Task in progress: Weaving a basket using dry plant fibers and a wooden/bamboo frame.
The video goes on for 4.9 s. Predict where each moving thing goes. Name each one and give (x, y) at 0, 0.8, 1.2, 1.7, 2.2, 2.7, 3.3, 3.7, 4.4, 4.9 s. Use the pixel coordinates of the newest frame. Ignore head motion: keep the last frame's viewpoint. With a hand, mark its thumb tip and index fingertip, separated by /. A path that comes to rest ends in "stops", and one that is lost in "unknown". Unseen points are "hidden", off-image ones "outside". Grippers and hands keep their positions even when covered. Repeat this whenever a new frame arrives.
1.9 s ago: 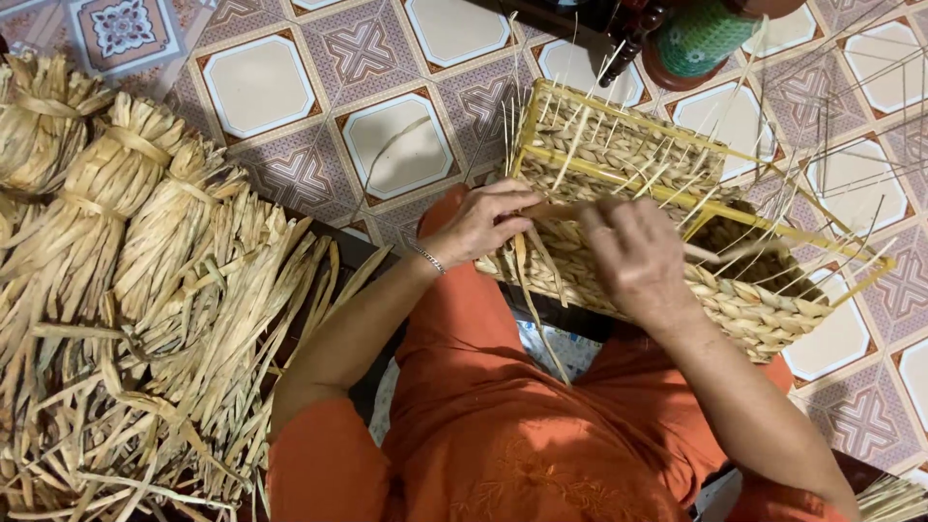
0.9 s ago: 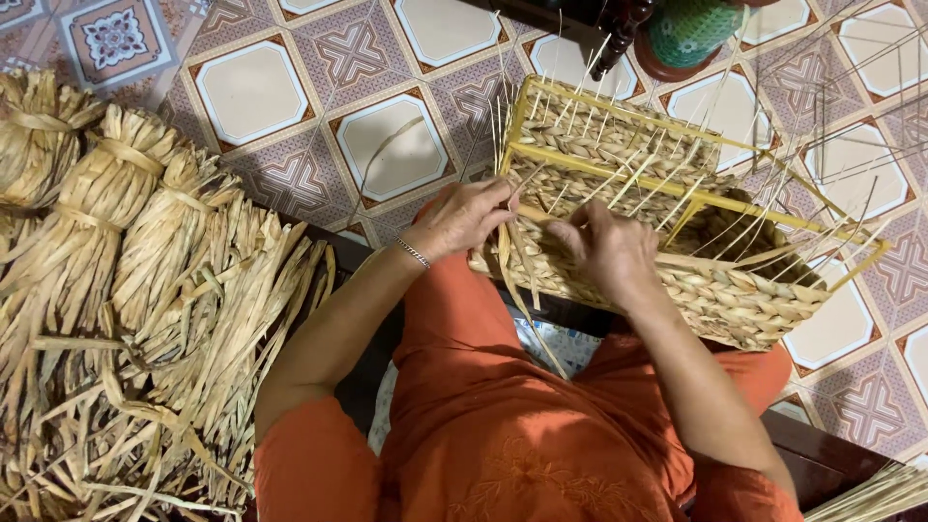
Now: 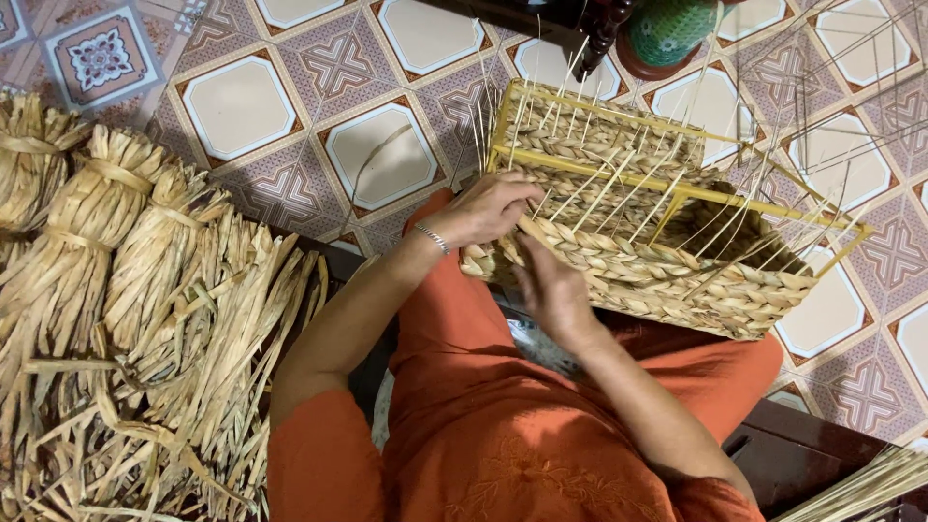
woven basket with yellow frame: (652, 215) (656, 216) (661, 219) (651, 232) (648, 247) (579, 228) (566, 229) (569, 227) (578, 227) (573, 221)
tan dried fiber strand: (534, 232) (564, 269) (546, 250) (589, 310) (572, 338) (505, 304) (495, 301) (495, 299) (500, 303) (492, 292)
greenish dried fiber strand: (510, 254) (640, 247) (684, 293) (618, 298) (589, 318) (542, 295) (532, 294) (533, 294) (544, 295) (537, 287)
left hand: (524, 199)/(543, 195) (531, 222)/(534, 207) (529, 206)/(522, 206) (529, 211)/(524, 202) (514, 215)/(514, 211) (459, 216)/(453, 214) (450, 214)/(447, 213) (454, 212)/(450, 209) (460, 212)/(458, 208) (444, 202)/(446, 199)
right hand: (517, 262)/(521, 237) (557, 204)/(566, 208) (549, 221)/(576, 237) (748, 319)/(784, 314) (731, 351)/(776, 345) outside outside outside outside outside

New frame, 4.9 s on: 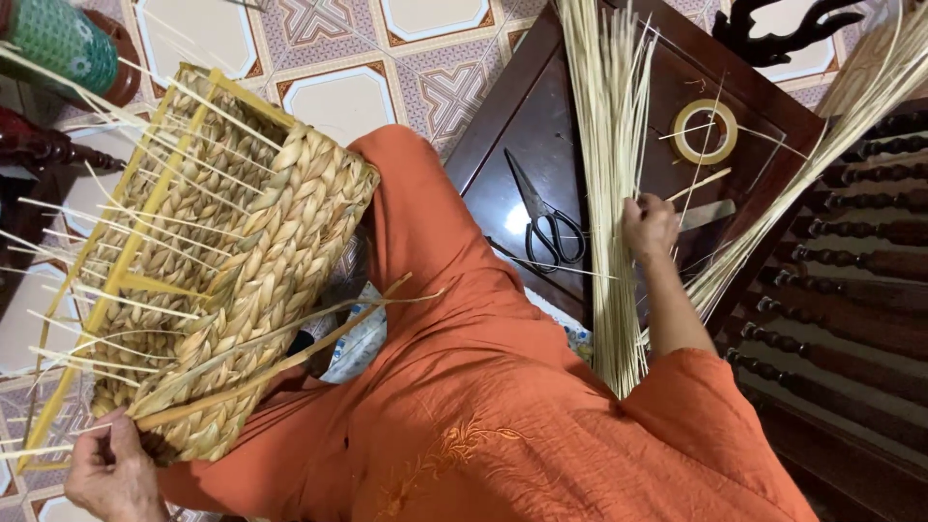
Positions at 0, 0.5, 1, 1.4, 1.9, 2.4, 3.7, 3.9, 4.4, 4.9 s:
woven basket with yellow frame: (220, 264) (205, 273) (208, 275) (202, 245) (161, 249) (125, 281) (149, 258) (167, 244) (180, 236) (141, 263)
thin bamboo stick: (641, 181) (688, 174) (699, 95) (374, 205) (45, 296) (4, 352) hidden hidden hidden hidden
tan dried fiber strand: (278, 368) (273, 371) (274, 370) (289, 337) (247, 347) (259, 390) (160, 320) (167, 310) (170, 269) (157, 262)
greenish dried fiber strand: (273, 334) (267, 333) (262, 340) (291, 313) (241, 323) (227, 325) (227, 325) (227, 325) (233, 329) (209, 369)
left hand: (126, 431)/(126, 426) (118, 431)/(120, 431) (125, 422)/(130, 426) (110, 392)/(109, 393) (141, 385)/(124, 380) (145, 391)/(132, 390) (74, 386)/(44, 388) (156, 326)/(147, 301) (178, 358)/(165, 322) (148, 355)/(129, 344)
right hand: (629, 203)/(640, 199) (657, 191)/(665, 189) (684, 115)/(685, 117) (380, 129)/(382, 117) (1, 259)/(15, 246) outside (167, 298)/(167, 272) (150, 311)/(149, 286) (115, 342)/(128, 321) (127, 313)/(148, 287)

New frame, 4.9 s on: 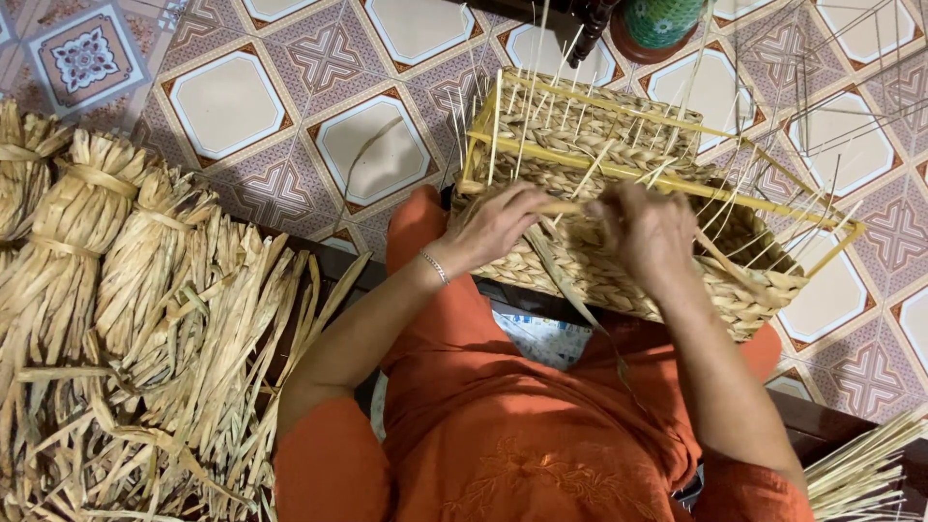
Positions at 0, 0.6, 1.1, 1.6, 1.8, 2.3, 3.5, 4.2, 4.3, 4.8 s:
woven basket with yellow frame: (641, 206) (642, 209) (643, 210) (643, 209) (643, 209) (644, 213) (639, 221) (667, 225) (654, 220) (643, 220)
black scissors: hidden hidden hidden hidden hidden hidden (718, 472) (722, 470) (728, 476) (717, 399)
tan dried fiber strand: (645, 218) (617, 271) (654, 290) (591, 282) (616, 310) (582, 249) (632, 298) (653, 295) (650, 303) (644, 315)
greenish dried fiber strand: (568, 287) (551, 263) (565, 248) (655, 227) (610, 223) (685, 246) (678, 259) (694, 261) (694, 261) (707, 265)
left hand: (536, 216)/(547, 202) (527, 194)/(532, 195) (540, 206)/(557, 200) (533, 229)/(563, 225) (568, 246)/(555, 220) (550, 218)/(548, 218) (561, 205)/(562, 199) (581, 234)/(571, 227) (617, 256)/(626, 243) (643, 249)/(646, 242)
right hand: (587, 202)/(606, 207) (563, 235)/(585, 242) (577, 261)/(589, 254) (603, 216)/(616, 215) (616, 209)/(617, 213) (592, 215)/(624, 230) (670, 467)/(696, 479) (691, 476)/(714, 488) (716, 467)/(736, 481) (703, 427)/(685, 383)

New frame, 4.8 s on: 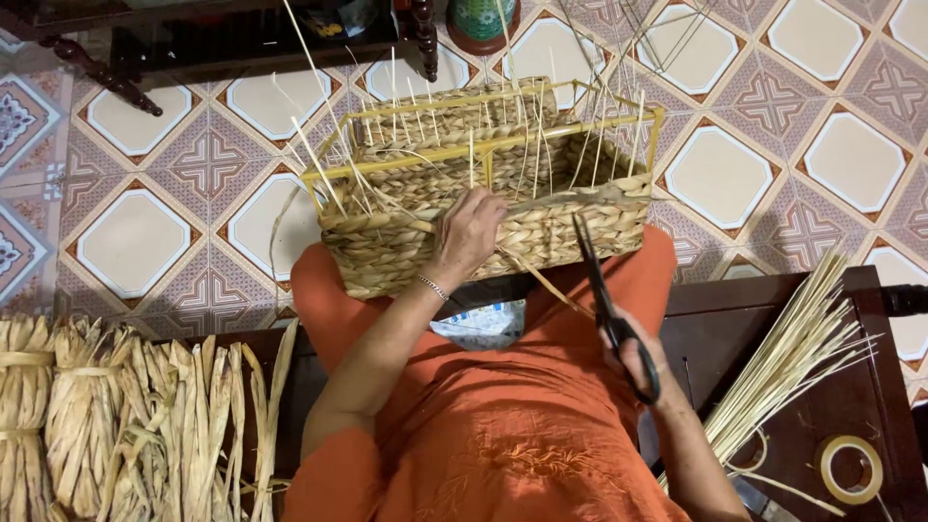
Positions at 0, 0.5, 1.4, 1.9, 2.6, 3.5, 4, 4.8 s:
woven basket with yellow frame: (486, 186) (481, 180) (479, 175) (471, 178) (468, 182) (440, 212) (437, 189) (464, 171)
black scissors: (609, 312) (611, 291) (679, 349) hidden hidden hidden hidden hidden
tan dried fiber strand: (525, 267) (522, 264) (496, 243) (468, 234) (443, 234) (456, 247) (464, 255) (445, 229)
greenish dried fiber strand: (548, 200) (544, 199) (477, 208) (463, 211) (440, 215) (438, 226) (437, 233) hidden
long golden dried fiber strand: hidden hidden hidden hidden hidden (261, 357) (356, 320) (454, 216)
left hand: (501, 210)/(501, 203) (498, 217)/(499, 207) (408, 193)/(415, 202) (412, 192)/(416, 202) (420, 179)/(421, 184) (268, 370)/(259, 360) (382, 306)/(374, 300) (407, 222)/(405, 217)
right hand: (631, 340)/(610, 307) (604, 311)/(598, 294) (652, 378)/(687, 368) (515, 238)/(513, 214) (471, 222)/(471, 212) (443, 230)/(425, 214) (394, 272)/(377, 265) (467, 217)/(467, 218)

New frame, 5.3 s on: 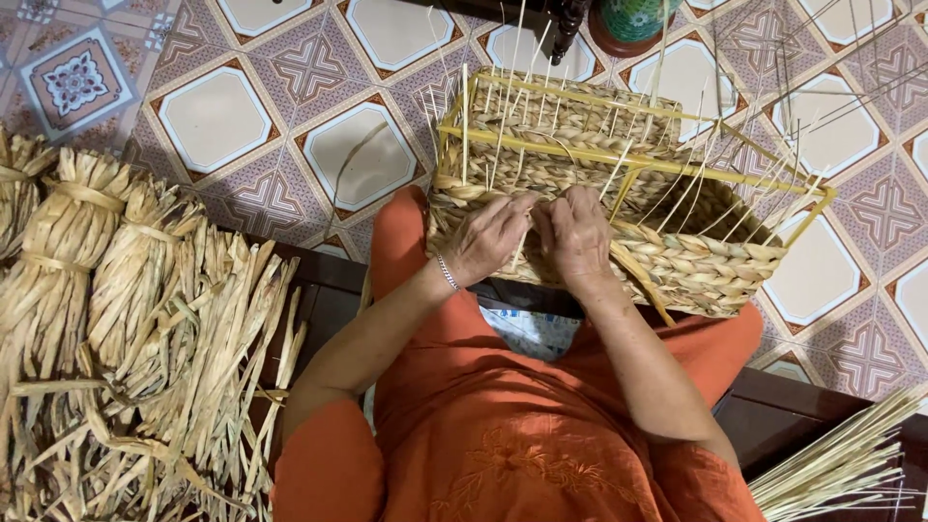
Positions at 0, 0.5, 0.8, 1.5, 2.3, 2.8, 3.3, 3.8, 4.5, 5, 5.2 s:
tan dried fiber strand: (589, 265) (615, 284) (617, 289) hidden hidden hidden hidden hidden hidden hidden hidden
greenish dried fiber strand: hidden (594, 234) (595, 234) hidden hidden hidden hidden (585, 252) (605, 282) hidden hidden
long golden dried fiber strand: (635, 273) (623, 238) (659, 239) (623, 250) (612, 275) (621, 289) (659, 288) (700, 269) (728, 242) (715, 262) (695, 281)
left hand: (523, 225)/(522, 219) (516, 183)/(541, 155) (540, 190)/(548, 184) (525, 216)/(553, 202) (545, 219)/(557, 209) (548, 192)/(552, 195) (546, 199)/(554, 203) (550, 207)/(562, 199) (571, 248)/(565, 228) (553, 223)/(561, 214) (560, 211)/(552, 218)
right hand: (539, 210)/(551, 212) (651, 258)/(664, 248) (647, 255)/(669, 250) (585, 215)/(591, 211) (579, 214)/(613, 213) (606, 239)/(616, 241) (612, 260)/(615, 258) (636, 235)/(639, 234) (624, 201)/(632, 206) (590, 209)/(620, 209) (593, 220)/(613, 221)

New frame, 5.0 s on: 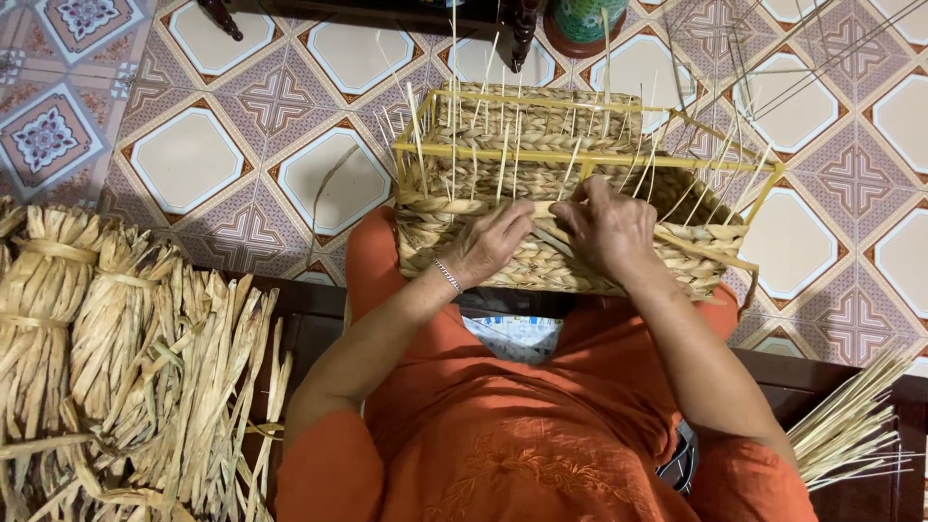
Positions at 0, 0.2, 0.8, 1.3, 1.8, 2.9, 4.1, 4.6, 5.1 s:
long golden dried fiber strand: (682, 244) (667, 265) (581, 242) (606, 296) (603, 290) (658, 227) (668, 99) (640, 87) (521, 100)
left hand: (522, 224)/(527, 214) (529, 211)/(521, 219) (521, 192)/(539, 178) (546, 240)/(557, 225) (551, 230)/(552, 215) (551, 217)/(571, 198) (556, 209)/(564, 177) (556, 194)/(554, 190) (562, 234)/(559, 243)
right hand: (556, 206)/(584, 202) (561, 216)/(580, 215) (571, 256)/(581, 241) (592, 198)/(594, 205) (567, 220)/(592, 203) (654, 231)/(659, 236) (579, 217)/(584, 221) (587, 203)/(586, 182) (597, 194)/(586, 179)

